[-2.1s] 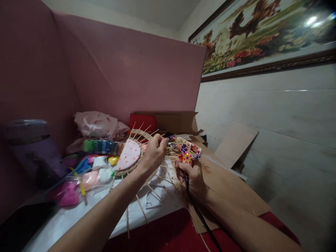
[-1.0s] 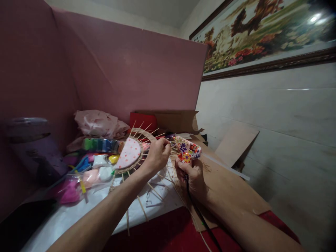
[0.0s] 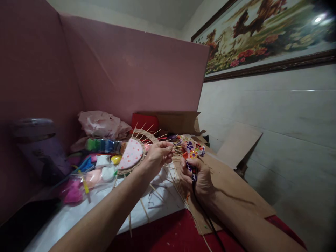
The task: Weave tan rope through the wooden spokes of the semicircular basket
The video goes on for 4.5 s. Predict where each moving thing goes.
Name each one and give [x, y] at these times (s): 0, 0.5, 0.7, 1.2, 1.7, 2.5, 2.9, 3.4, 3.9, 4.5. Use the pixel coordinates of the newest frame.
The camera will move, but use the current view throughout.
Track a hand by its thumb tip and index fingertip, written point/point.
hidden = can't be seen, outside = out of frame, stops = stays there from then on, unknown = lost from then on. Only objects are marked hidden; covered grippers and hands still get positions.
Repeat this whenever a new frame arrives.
left hand: [176, 148]/[172, 148] [180, 145]/[177, 151] [178, 148]/[175, 151] [169, 139]/[167, 141] [179, 145]/[176, 149] [164, 142]/[163, 144] [172, 140]/[171, 144] [168, 145]/[166, 147] [172, 150]/[169, 147] [163, 136]/[165, 142]

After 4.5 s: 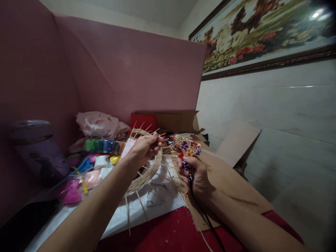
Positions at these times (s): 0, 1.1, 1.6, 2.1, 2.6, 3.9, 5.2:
left hand: [161, 135]/[162, 141] [163, 147]/[164, 142] [160, 140]/[163, 143] [164, 145]/[166, 142] [167, 145]/[164, 148] [171, 154]/[175, 154] [175, 150]/[171, 151]
right hand: [185, 157]/[182, 163] [185, 151]/[178, 153] [186, 152]/[178, 154] [187, 152]/[180, 155] [186, 152]/[180, 155] [184, 152]/[180, 157] [183, 152]/[181, 157]

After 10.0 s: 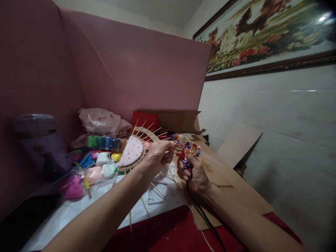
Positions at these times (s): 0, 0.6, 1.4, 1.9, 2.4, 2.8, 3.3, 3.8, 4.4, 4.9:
floral-patterned hot glue gun: [189, 148] [191, 147] [193, 147] [192, 146] [195, 147] [196, 147] [191, 148] stops
left hand: [177, 145]/[169, 148] [180, 144]/[177, 149] [179, 148]/[182, 149] [175, 147]/[174, 147] [177, 141]/[174, 153] [179, 153]/[178, 155] [180, 147]/[177, 150] [173, 148]/[178, 151] [176, 146]/[178, 152] [177, 146]/[179, 152]
right hand: [187, 151]/[180, 156] [188, 150]/[183, 155] [189, 149]/[185, 156] [187, 150]/[182, 154] [190, 149]/[188, 157] [189, 148]/[189, 156] [183, 153]/[183, 162] [184, 152]/[185, 161] [183, 153]/[183, 163] [185, 151]/[185, 160]

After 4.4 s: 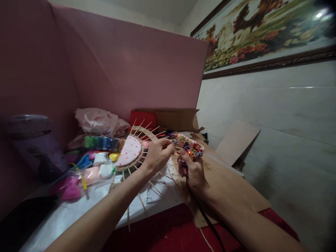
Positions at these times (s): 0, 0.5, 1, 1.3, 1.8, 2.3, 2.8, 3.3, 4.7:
left hand: [174, 145]/[176, 151] [174, 144]/[177, 150] [175, 146]/[177, 150] [170, 140]/[173, 151] [179, 142]/[176, 145] [179, 146]/[176, 144] [176, 143]/[176, 146] [174, 146]/[173, 151] [173, 147]/[170, 152]
right hand: [181, 152]/[181, 162] [183, 150]/[183, 159] [187, 149]/[184, 158] [193, 147]/[183, 153] [191, 148]/[182, 154] [191, 149]/[181, 155] [190, 150]/[180, 158] [188, 153]/[179, 158] [188, 153]/[179, 158]

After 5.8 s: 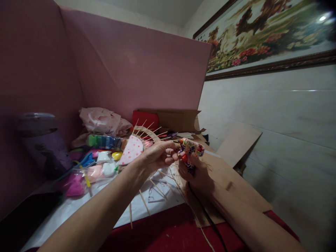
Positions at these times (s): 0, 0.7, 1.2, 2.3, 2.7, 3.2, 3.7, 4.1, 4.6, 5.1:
left hand: [177, 147]/[177, 150] [175, 146]/[178, 147] [181, 142]/[174, 150] [180, 139]/[177, 146] [178, 148]/[174, 152] [165, 143]/[161, 146] [177, 141]/[178, 142] [178, 141]/[180, 140] [184, 146]/[182, 141] [176, 138]/[178, 140]
right hand: [190, 153]/[182, 158] [195, 149]/[185, 156] [194, 150]/[183, 155] [194, 147]/[183, 156] [191, 149]/[180, 159] [191, 148]/[181, 154] [180, 152]/[180, 157] [177, 154]/[179, 157] stops

